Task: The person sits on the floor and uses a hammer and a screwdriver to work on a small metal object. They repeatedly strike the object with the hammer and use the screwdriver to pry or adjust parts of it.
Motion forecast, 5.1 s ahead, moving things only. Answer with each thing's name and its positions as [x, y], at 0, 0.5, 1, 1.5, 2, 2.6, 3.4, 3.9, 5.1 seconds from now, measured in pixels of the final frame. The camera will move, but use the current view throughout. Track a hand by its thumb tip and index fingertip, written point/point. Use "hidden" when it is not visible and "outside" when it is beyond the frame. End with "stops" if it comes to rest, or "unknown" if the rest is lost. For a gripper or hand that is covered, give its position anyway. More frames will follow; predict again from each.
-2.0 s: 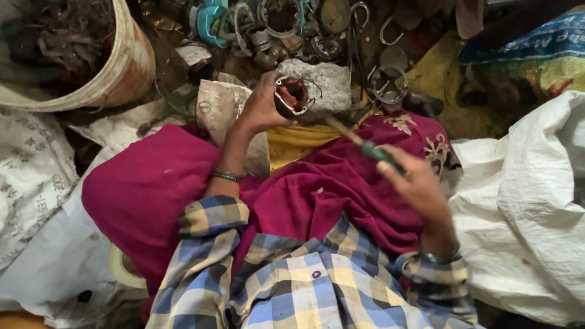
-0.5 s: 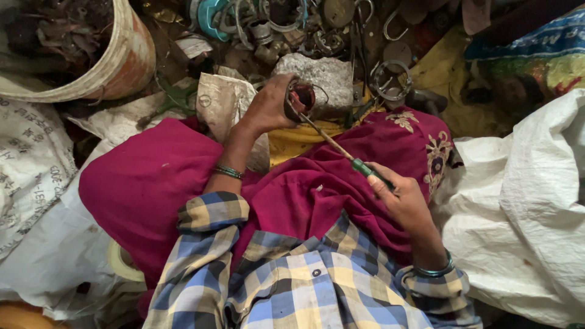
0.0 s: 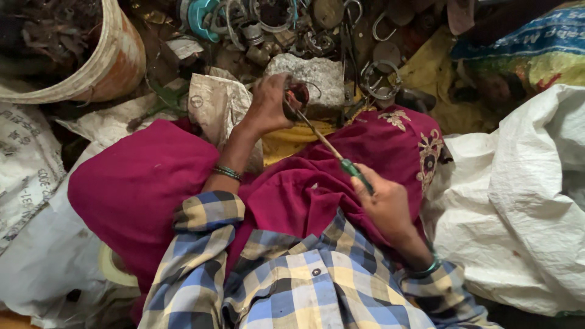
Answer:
small motor stator with copper windings: [295, 100] [290, 96] [295, 100] [289, 93] [294, 98] [297, 104] [281, 80] [286, 76] [286, 78]
green-handled screwdriver: [335, 153] [335, 150] [331, 147] [323, 148] [332, 150] [334, 149] [374, 82] hidden hidden
left hand: [293, 123]/[288, 75] [295, 121]/[281, 68] [295, 122]/[285, 74] [297, 117]/[278, 72] [297, 122]/[285, 74] [295, 130]/[294, 79] [298, 102]/[267, 64] [297, 98]/[274, 57] [297, 100]/[271, 57]
right hand: [354, 179]/[355, 164] [357, 180]/[359, 162] [348, 172]/[351, 164] [343, 169]/[333, 175] [348, 170]/[350, 157] [352, 170]/[354, 160] [386, 115]/[390, 107] [369, 68]/[372, 66] [344, 103]/[347, 102]

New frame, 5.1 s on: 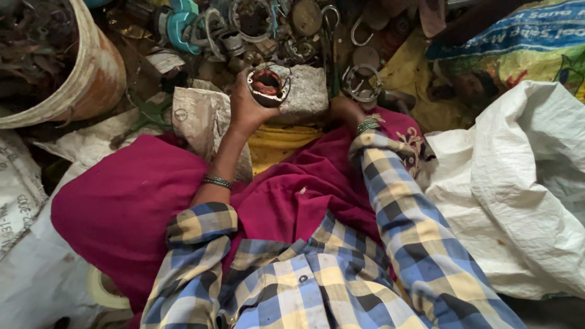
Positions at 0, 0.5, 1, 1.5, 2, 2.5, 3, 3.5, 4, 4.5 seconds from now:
small motor stator with copper windings: [267, 87] [266, 86] [271, 92] [275, 97] [276, 100] [278, 101] [272, 91] [273, 94] [275, 98] [274, 93]
black-handled screwdriver with shiny shaft: hidden [345, 77] [335, 122] [327, 136] [323, 141] [318, 139] [303, 141] [315, 140] [317, 136] [306, 133]
left hand: [279, 108]/[251, 67] [280, 107]/[252, 66] [283, 117]/[257, 73] [284, 121]/[267, 78] [281, 120]/[268, 80] [279, 120]/[271, 78] [283, 114]/[260, 71] [283, 119]/[259, 70] [282, 123]/[269, 80] [284, 116]/[264, 82]
right hand: [326, 108]/[329, 106] [356, 104]/[351, 96] [359, 140]/[345, 143] [344, 151]/[345, 135] [338, 155]/[338, 137] [332, 154]/[333, 139] [313, 161]/[317, 146] [331, 158]/[332, 139] [333, 153]/[330, 132] [319, 155]/[321, 136]

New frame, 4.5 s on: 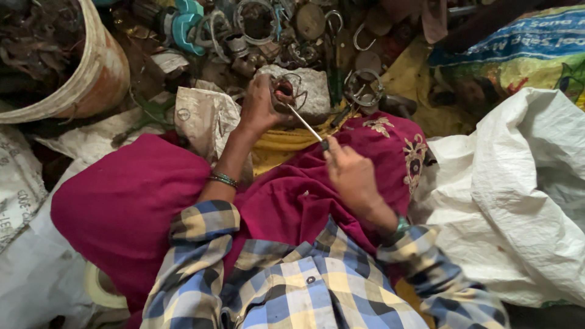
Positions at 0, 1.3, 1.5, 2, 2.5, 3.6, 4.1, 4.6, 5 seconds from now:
black-handled screwdriver with shiny shaft: [314, 133] [317, 128] [314, 130] [311, 135] [320, 130] [311, 131] [302, 132] [322, 130] [326, 132]
left hand: [290, 117]/[273, 82] [292, 116]/[276, 82] [294, 112]/[276, 79] [292, 109]/[273, 73] [293, 115]/[275, 69] stops
right hand: [327, 155]/[329, 136] [329, 147]/[332, 130] [324, 154]/[329, 136] [317, 153]/[323, 139] [331, 149]/[330, 135] [318, 149]/[314, 139] [310, 145]/[307, 147] [337, 152]/[341, 134] [340, 150]/[340, 131]

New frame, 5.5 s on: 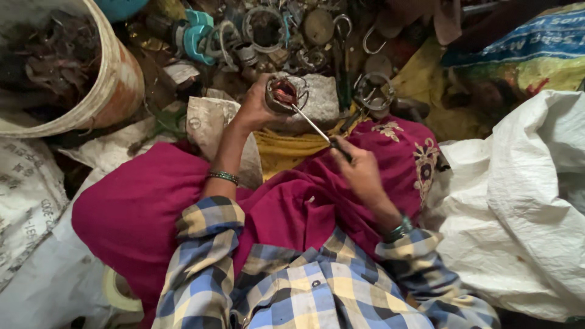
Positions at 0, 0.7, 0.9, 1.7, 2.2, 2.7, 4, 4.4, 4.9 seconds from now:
small motor stator with copper windings: [282, 94] [293, 96] [292, 98] [290, 95] [292, 104] [292, 101] [291, 99] [288, 94] [280, 93]
black-handled screwdriver with shiny shaft: [322, 133] [332, 122] [339, 101] [335, 106] [334, 140] [326, 139] [342, 122] [325, 127] [351, 128]
left hand: [294, 119]/[283, 78] [296, 119]/[283, 74] [297, 119]/[282, 71] [295, 121]/[287, 79] [295, 127]/[293, 87] [300, 126]/[287, 79] [297, 122]/[284, 76] [295, 119]/[281, 78] [267, 73]/[269, 71]
right hand: [333, 152]/[336, 137] [343, 136]/[341, 119] [350, 113]/[344, 103] [353, 119]/[344, 105] [346, 157]/[346, 137] [339, 160]/[343, 144] [349, 128]/[342, 118] [342, 138]/[337, 127] [356, 148]/[357, 131]

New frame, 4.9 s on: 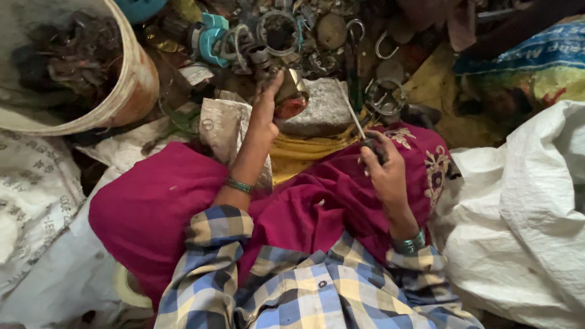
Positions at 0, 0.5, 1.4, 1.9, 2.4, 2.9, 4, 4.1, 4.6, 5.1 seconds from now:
small motor stator with copper windings: [291, 94] [292, 91] [309, 119] [300, 96] [307, 110] [309, 111] [321, 115] [322, 117] [325, 129] [302, 105]
black-handled screwdriver with shiny shaft: [360, 130] [347, 136] [369, 138] [361, 132] [357, 140] [362, 122] [360, 94] [353, 90] [334, 98] [360, 134]
left hand: [279, 74]/[281, 72] [286, 80]/[279, 73] [315, 111]/[321, 96] [296, 82]/[295, 73] [318, 107]/[312, 87] [319, 113]/[314, 87] [320, 140]/[312, 71] [322, 141]/[322, 79] [327, 150]/[331, 126] [306, 114]/[302, 93]
right hand: [364, 149]/[367, 133] [358, 155]/[364, 138] [389, 143]/[378, 129] [375, 149]/[377, 130] [372, 158]/[370, 140] [384, 127]/[372, 111] [333, 132]/[340, 111] [334, 133]/[339, 109] [334, 141]/[338, 112] [373, 154]/[375, 133]

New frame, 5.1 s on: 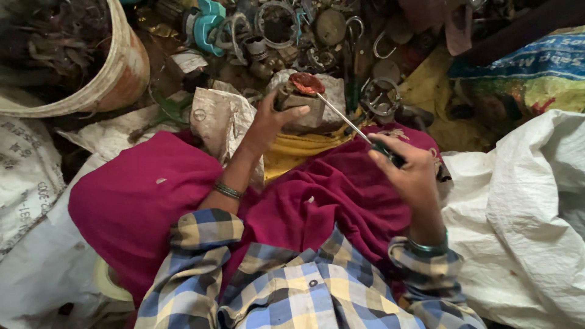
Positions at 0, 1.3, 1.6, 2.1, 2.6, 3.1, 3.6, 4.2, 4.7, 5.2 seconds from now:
small motor stator with copper windings: [302, 101] [319, 109] [312, 103] [318, 107] [333, 125] [317, 115] [324, 108] [309, 100] [301, 88] [301, 90]
black-handled screwdriver with shiny shaft: [360, 133] [352, 106] [358, 144] [346, 143] [353, 144] [345, 129] [362, 118] [360, 137] [369, 142] [386, 125]
left hand: [306, 110]/[302, 88] [338, 121]/[303, 92] [328, 119]/[293, 83] [333, 125]/[300, 87] [342, 143]/[328, 117] [324, 137]/[309, 98] [331, 132]/[312, 85] [314, 125]/[306, 76] [315, 109]/[287, 60] [310, 112]/[288, 65]
right hand: [372, 155]/[375, 134] [349, 140]/[353, 121] [366, 169]/[371, 150] [349, 164]/[355, 149] [355, 155]/[363, 141] [350, 146]/[351, 131] [369, 135]/[363, 122] [372, 161]/[375, 140] [380, 165]/[384, 145] [391, 150]/[389, 139]

